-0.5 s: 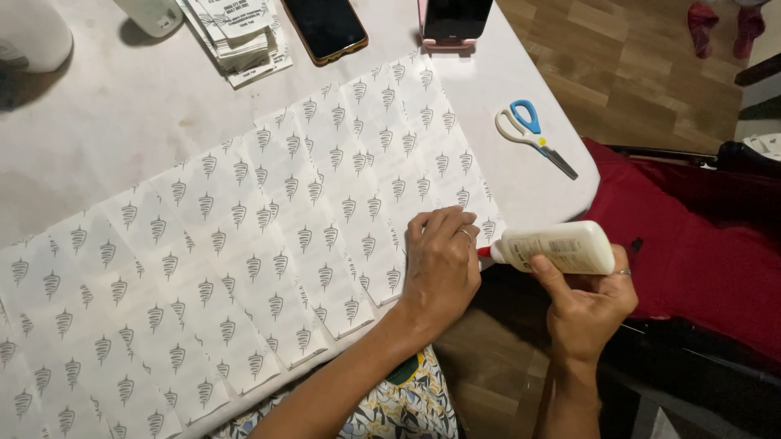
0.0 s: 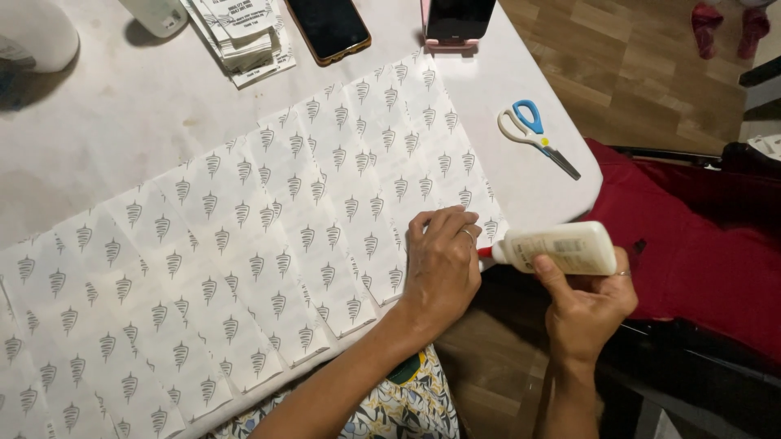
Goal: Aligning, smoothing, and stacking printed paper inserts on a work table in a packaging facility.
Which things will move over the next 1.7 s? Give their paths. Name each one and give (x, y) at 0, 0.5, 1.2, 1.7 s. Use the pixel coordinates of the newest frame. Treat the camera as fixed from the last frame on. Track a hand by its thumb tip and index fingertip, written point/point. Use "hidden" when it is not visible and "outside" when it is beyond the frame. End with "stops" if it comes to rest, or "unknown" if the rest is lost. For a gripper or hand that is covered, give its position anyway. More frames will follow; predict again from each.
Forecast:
white glue bottle with red tip: (555, 249) (584, 256) (502, 272) (556, 270)
left hand: (465, 245)/(478, 236) (425, 257)/(429, 255) (441, 293)/(429, 256) (464, 294)/(426, 260)
right hand: (540, 255)/(578, 250) (575, 257)/(609, 254) (486, 285)/(519, 266) (543, 273)/(579, 272)

